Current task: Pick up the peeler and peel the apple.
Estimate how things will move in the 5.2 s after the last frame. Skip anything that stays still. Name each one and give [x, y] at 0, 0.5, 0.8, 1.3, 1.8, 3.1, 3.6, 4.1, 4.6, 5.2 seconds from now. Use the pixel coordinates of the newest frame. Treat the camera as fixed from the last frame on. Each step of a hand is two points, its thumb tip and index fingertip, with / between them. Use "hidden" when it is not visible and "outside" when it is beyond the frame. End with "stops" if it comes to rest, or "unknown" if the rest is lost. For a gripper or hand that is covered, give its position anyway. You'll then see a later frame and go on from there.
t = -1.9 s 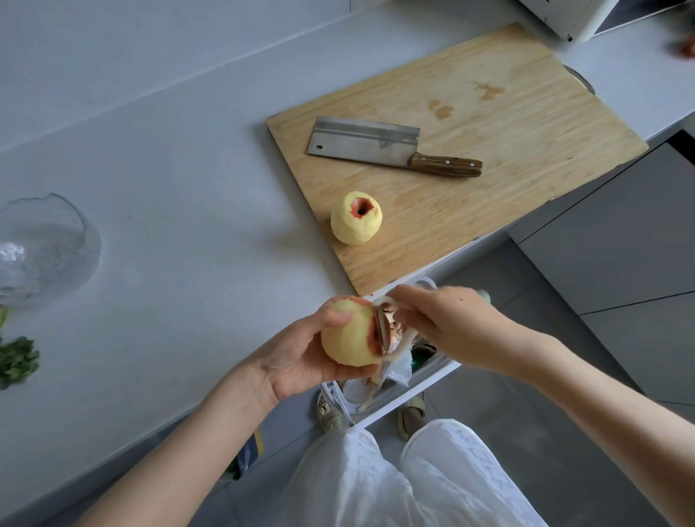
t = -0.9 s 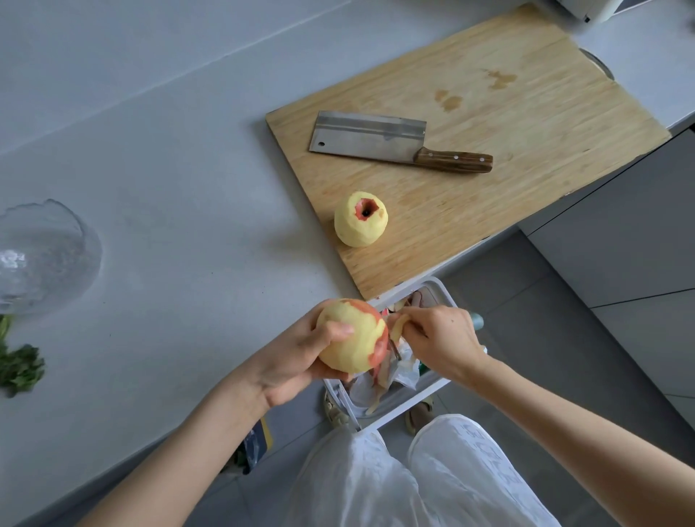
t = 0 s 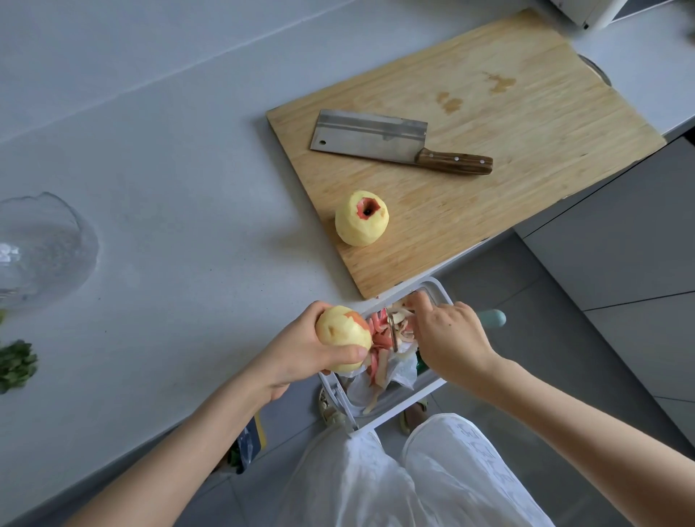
peeled apple: [343, 338] [357, 346] [353, 349] [343, 336] [345, 349] [350, 351] [350, 345] [342, 340] [337, 316] [354, 332]
white peeler with green handle: [426, 326] [389, 325] [396, 329] [408, 340] [391, 337] [395, 352] [401, 325] [396, 322] [402, 327] [404, 360]
left hand: [367, 355]/[349, 316] [374, 382]/[359, 329] [369, 390]/[356, 332] [361, 377]/[344, 315] [364, 389]/[350, 333] [373, 370]/[371, 331] [372, 381]/[356, 321] [360, 365]/[350, 320] [355, 359]/[338, 286] [372, 318]/[363, 297]
right hand: [414, 308]/[411, 302] [364, 305]/[378, 313] [375, 304]/[390, 315] [391, 324]/[410, 337] [377, 307]/[388, 324] [384, 318]/[385, 344] [378, 297]/[390, 311] [380, 292]/[387, 311] [398, 314]/[407, 338] [381, 323]/[388, 345]

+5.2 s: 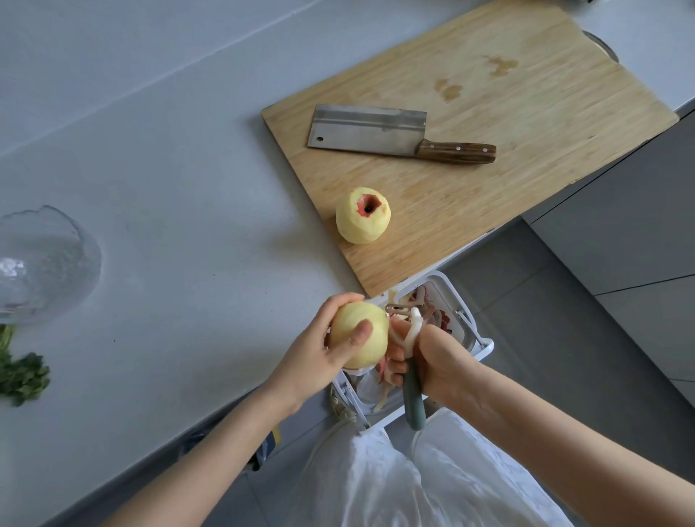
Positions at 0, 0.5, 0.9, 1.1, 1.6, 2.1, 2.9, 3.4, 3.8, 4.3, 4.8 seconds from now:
peeled apple: [359, 334] [355, 344] [346, 346] [350, 346] [354, 349] [351, 343] [340, 332] [348, 339] [354, 350] [341, 340] [352, 319]
white peeler with green handle: [412, 359] [407, 340] [427, 326] [411, 324] [408, 326] [407, 323] [411, 316] [395, 321] [398, 322] [404, 316] [416, 328]
left hand: [377, 319]/[368, 297] [375, 345]/[371, 328] [367, 354]/[356, 322] [368, 364]/[361, 319] [366, 383]/[360, 322] [359, 366]/[352, 317] [352, 347]/[343, 312] [361, 361]/[349, 319] [366, 351]/[360, 333] [344, 334]/[359, 319] [386, 345]/[353, 294]
right hand: [387, 321]/[395, 344] [392, 311]/[394, 343] [415, 328]/[433, 343] [388, 306]/[387, 310] [385, 300]/[385, 308] [396, 306]/[403, 328] [393, 288]/[397, 303] [378, 292]/[381, 306] [379, 293]/[383, 307] [383, 291]/[387, 303] [402, 262]/[383, 315]

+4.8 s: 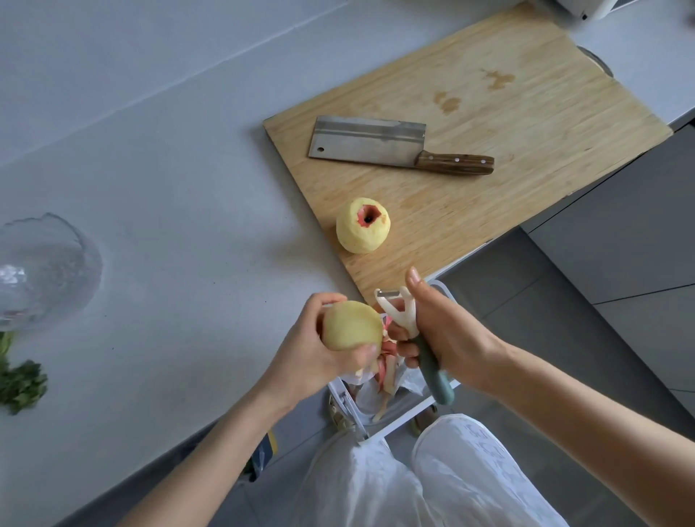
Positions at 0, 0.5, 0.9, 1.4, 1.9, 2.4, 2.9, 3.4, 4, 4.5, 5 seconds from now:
peeled apple: [352, 329] [368, 314] [355, 317] [362, 326] [353, 324] [335, 302] [342, 312] [347, 317] [357, 337] [357, 344] [338, 339]
white peeler with green handle: [416, 339] [423, 371] [429, 316] [404, 311] [399, 309] [403, 316] [415, 346] [435, 336] [421, 337] [413, 352] [363, 389]
left hand: [385, 355]/[353, 304] [406, 349]/[366, 281] [386, 353]/[355, 279] [395, 366]/[358, 299] [384, 361]/[345, 299] [363, 323]/[321, 273] [380, 345]/[336, 286] [379, 343]/[347, 289] [375, 340]/[382, 325] [362, 342]/[391, 329] [329, 326]/[380, 327]
right hand: [402, 273]/[382, 325] [393, 305]/[376, 319] [409, 285]/[393, 302] [380, 275]/[379, 277] [379, 276]/[381, 284] [388, 280]/[391, 294] [387, 322]/[389, 344] [394, 321]/[409, 327] [415, 341]/[408, 327] [393, 326]/[388, 311] [377, 325]/[368, 325]

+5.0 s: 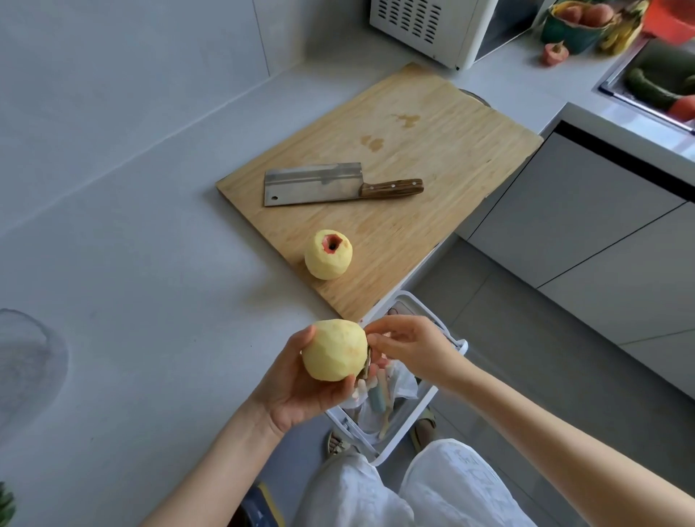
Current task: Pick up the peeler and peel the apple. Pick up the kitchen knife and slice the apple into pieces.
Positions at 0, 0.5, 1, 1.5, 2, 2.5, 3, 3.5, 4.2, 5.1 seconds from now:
peeled apple: [335, 350] [334, 330] [409, 190] [404, 157] [357, 135] [322, 120] [369, 96] [379, 52] [357, 81] [373, 121]
white peeler with green handle: [369, 380] [379, 370] [487, 196] [459, 108] [465, 73] [457, 69] [445, 75] outside outside outside
cleaver with wooden handle: [331, 185] [331, 185] [331, 185] [331, 185] [331, 185] [340, 174] [386, 134] [386, 134] [377, 139] [406, 66]
left hand: [325, 337]/[367, 333] [328, 310]/[367, 319] [417, 169]/[420, 188] [410, 139]/[391, 155] [361, 121]/[345, 135] [325, 107]/[312, 119] [387, 76]/[355, 99] [397, 40]/[365, 52] [379, 66]/[342, 86] [397, 122]/[363, 116]
right hand: [364, 333]/[356, 335] [395, 364]/[364, 341] [444, 218]/[435, 225] [449, 132]/[441, 128] [415, 94]/[419, 93] [374, 193]/[345, 174] [429, 110]/[427, 89] outside [400, 161]/[379, 136] [426, 76]/[439, 83]

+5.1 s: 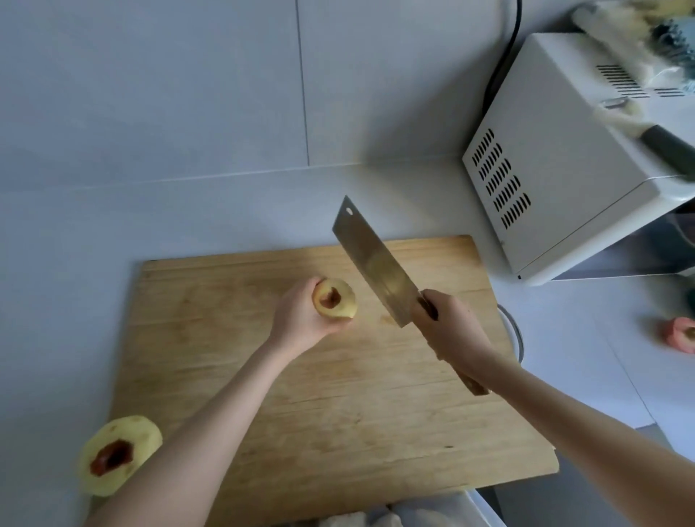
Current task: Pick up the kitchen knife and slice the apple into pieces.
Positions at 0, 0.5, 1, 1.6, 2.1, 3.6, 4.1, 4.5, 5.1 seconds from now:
peeled apple: [335, 300] [341, 304] [340, 303] [336, 299] [342, 301] [324, 314] [326, 311] [326, 313] [331, 309]
cleaver with wooden handle: [389, 277] [358, 282] [345, 279] [336, 269] [332, 281] [374, 284] stops
left hand: [357, 322]/[333, 283] [348, 299]/[331, 293] [346, 304]/[339, 297] [339, 294]/[334, 290] [341, 300]/[329, 293] [337, 307]/[339, 295] [332, 296]/[340, 291] [337, 300]/[342, 296] [346, 298]/[349, 293]
right hand: [414, 301]/[420, 323] [391, 307]/[401, 331] [378, 307]/[386, 323] [369, 286]/[375, 293] [367, 315]/[371, 323] [386, 327]/[393, 342] [389, 332]/[396, 346] [392, 331]/[401, 349] [387, 337]/[394, 350]

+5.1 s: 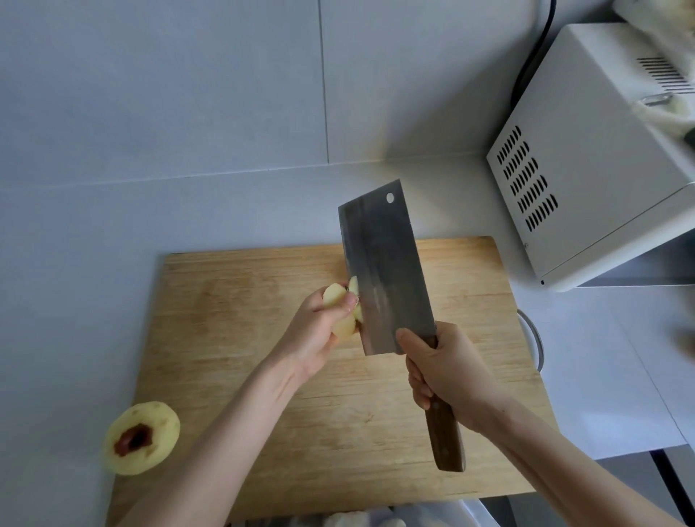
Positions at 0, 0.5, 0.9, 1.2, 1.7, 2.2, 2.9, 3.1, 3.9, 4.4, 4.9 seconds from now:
peeled apple: [343, 309] [345, 309] [341, 305] [322, 301] [335, 292] [333, 297] [336, 300] [335, 298] [339, 298] [339, 320] [329, 310]
cleaver with wooden handle: [392, 287] [394, 289] [397, 294] [425, 260] [342, 303] [336, 314] [332, 305] [329, 304] [330, 300] [340, 297] [390, 283]
left hand: [358, 298]/[362, 292] [362, 289]/[362, 293] [358, 290]/[373, 288] [324, 283]/[344, 282] [347, 304]/[352, 263] [346, 325]/[350, 269] [344, 319]/[355, 274] [350, 323]/[353, 273] [350, 314]/[356, 272] [358, 320]/[359, 298] [332, 321]/[340, 284]
right hand: [399, 339]/[405, 353] [401, 334]/[414, 354] [403, 323]/[426, 346] [436, 305]/[451, 323] [396, 358]/[411, 368] [390, 372]/[406, 374] [381, 370]/[393, 362] [382, 364]/[394, 359] [382, 355]/[395, 355] [382, 336]/[393, 360] [400, 324]/[409, 341]

